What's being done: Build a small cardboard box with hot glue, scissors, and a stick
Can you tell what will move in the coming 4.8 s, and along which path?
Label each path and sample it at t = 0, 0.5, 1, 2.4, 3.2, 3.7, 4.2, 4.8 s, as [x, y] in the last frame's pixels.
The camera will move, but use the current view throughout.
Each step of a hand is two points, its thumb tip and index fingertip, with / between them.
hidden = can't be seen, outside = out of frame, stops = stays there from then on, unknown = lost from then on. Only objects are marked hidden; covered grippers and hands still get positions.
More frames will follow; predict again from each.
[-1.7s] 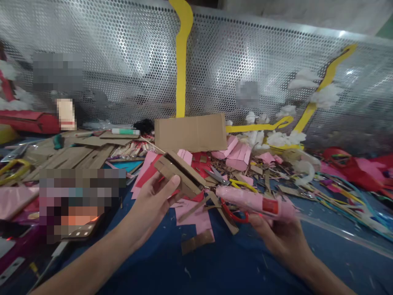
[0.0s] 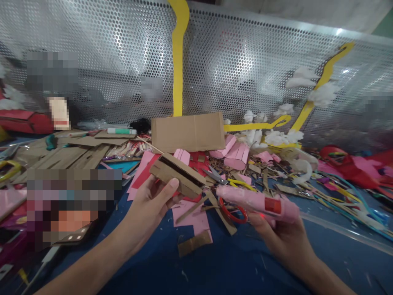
small brown cardboard box: [179, 176] [179, 177] [176, 182] [181, 195] [183, 199] stops
pink hot glue gun: [262, 204] [263, 204] [264, 210] [256, 223] [255, 218] [255, 219] [255, 212] [254, 214]
left hand: [177, 178]/[175, 163] [179, 178]/[176, 165] [176, 177]/[184, 174] [187, 184]/[190, 190] [190, 187]/[196, 189] stops
right hand: [247, 212]/[237, 210] [248, 211]/[235, 205] [245, 220]/[235, 215] [244, 238]/[245, 229] [241, 232]/[242, 237] [243, 233]/[238, 229] [242, 226]/[236, 230] [241, 228]/[232, 224]

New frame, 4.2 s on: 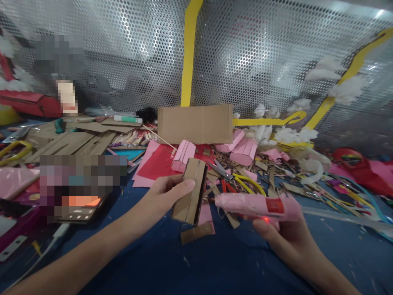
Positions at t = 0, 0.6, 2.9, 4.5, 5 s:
pink hot glue gun: [263, 207] [262, 209] [268, 194] [271, 190] [268, 195]
right hand: [248, 220]/[241, 223] [248, 222]/[237, 217] [254, 203]/[255, 216] [258, 199]/[263, 225] [253, 206]/[252, 217]

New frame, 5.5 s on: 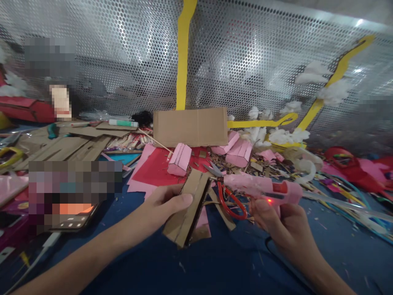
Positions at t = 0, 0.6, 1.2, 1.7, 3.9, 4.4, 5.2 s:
small brown cardboard box: [187, 207] [186, 210] [187, 211] [185, 209] [184, 207] [185, 212] [187, 218]
left hand: [196, 193]/[200, 195] [195, 192]/[193, 195] [191, 193]/[194, 197] [191, 191]/[190, 194] [190, 190]/[192, 187] [188, 194]/[192, 187] [186, 201]/[198, 194]
right hand: [254, 199]/[255, 221] [254, 200]/[261, 227] [254, 200]/[259, 225] [254, 200]/[259, 225] [252, 200]/[263, 229] [251, 203]/[256, 225] [250, 206]/[244, 217]

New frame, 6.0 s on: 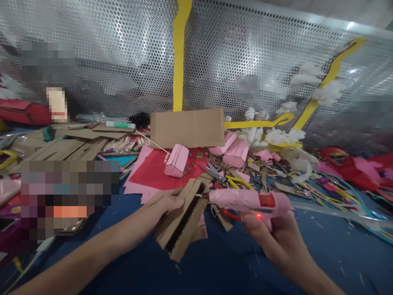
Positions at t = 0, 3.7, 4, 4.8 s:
small brown cardboard box: [182, 218] [169, 167] [171, 171] [190, 188]
pink hot glue gun: [254, 202] [338, 212] stops
thin cardboard strip: hidden hidden [204, 199] [224, 203]
left hand: [182, 201]/[192, 193] [164, 160]/[169, 162] [170, 166]/[176, 165] [187, 187]/[190, 170]
right hand: [241, 213]/[239, 222] [192, 207]/[190, 205] [214, 201]/[211, 200] [243, 187]/[240, 191]

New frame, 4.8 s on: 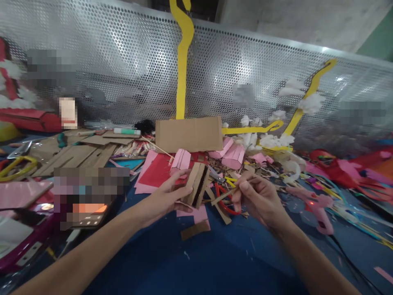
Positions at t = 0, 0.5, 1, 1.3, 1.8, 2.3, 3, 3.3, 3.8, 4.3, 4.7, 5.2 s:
small brown cardboard box: [195, 185] [199, 189] [200, 192] [202, 196] [202, 198] [203, 198] [207, 204] [207, 204] [207, 203] [206, 203] [205, 204] [197, 187]
thin cardboard strip: [224, 196] [224, 197] [212, 206] [208, 206] [209, 204] [208, 201] [212, 204] [212, 204] [211, 204] [210, 205] [210, 205] hidden
left hand: [193, 184]/[194, 171] [195, 187]/[199, 170] [196, 191]/[201, 172] [199, 197]/[203, 176] [201, 199]/[204, 178] [201, 199]/[205, 178] [202, 205]/[209, 183] [203, 205]/[208, 184] [203, 205]/[209, 185] [203, 205]/[209, 185] [202, 205]/[208, 185] [195, 189]/[192, 170]
right hand: [239, 182]/[237, 186] [239, 177]/[234, 184] [226, 186]/[229, 197] [222, 186]/[225, 198] [221, 186]/[224, 193] [226, 183]/[229, 182] [228, 181]/[225, 181] [227, 181]/[224, 181] [226, 181]/[225, 188] [226, 182]/[225, 189] [225, 181]/[224, 189] [230, 180]/[226, 175]

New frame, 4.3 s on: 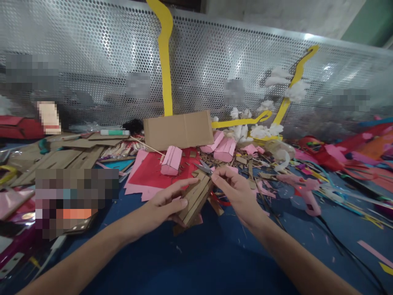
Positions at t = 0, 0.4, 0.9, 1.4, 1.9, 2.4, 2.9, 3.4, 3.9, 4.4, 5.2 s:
small brown cardboard box: [195, 197] [194, 198] [185, 182] [187, 185] [190, 190] [190, 190] [183, 182] [182, 182] [182, 182] [171, 172] [169, 170]
left hand: [191, 199]/[198, 180] [190, 200]/[197, 180] [183, 184]/[181, 166] [184, 187]/[184, 168] [185, 192]/[186, 170] [186, 192]/[187, 170] [182, 183]/[181, 167] [182, 182]/[176, 165] [182, 182]/[176, 164] [168, 172]/[171, 161] [165, 171]/[170, 160]
right hand: [213, 174]/[213, 181] [212, 174]/[212, 182] [218, 172]/[215, 168] [206, 184]/[202, 173] [211, 179]/[204, 166] [211, 180]/[205, 166] [203, 194]/[199, 180] [202, 206]/[189, 199] [202, 202]/[191, 193] [244, 162]/[239, 156] [217, 165]/[219, 156]

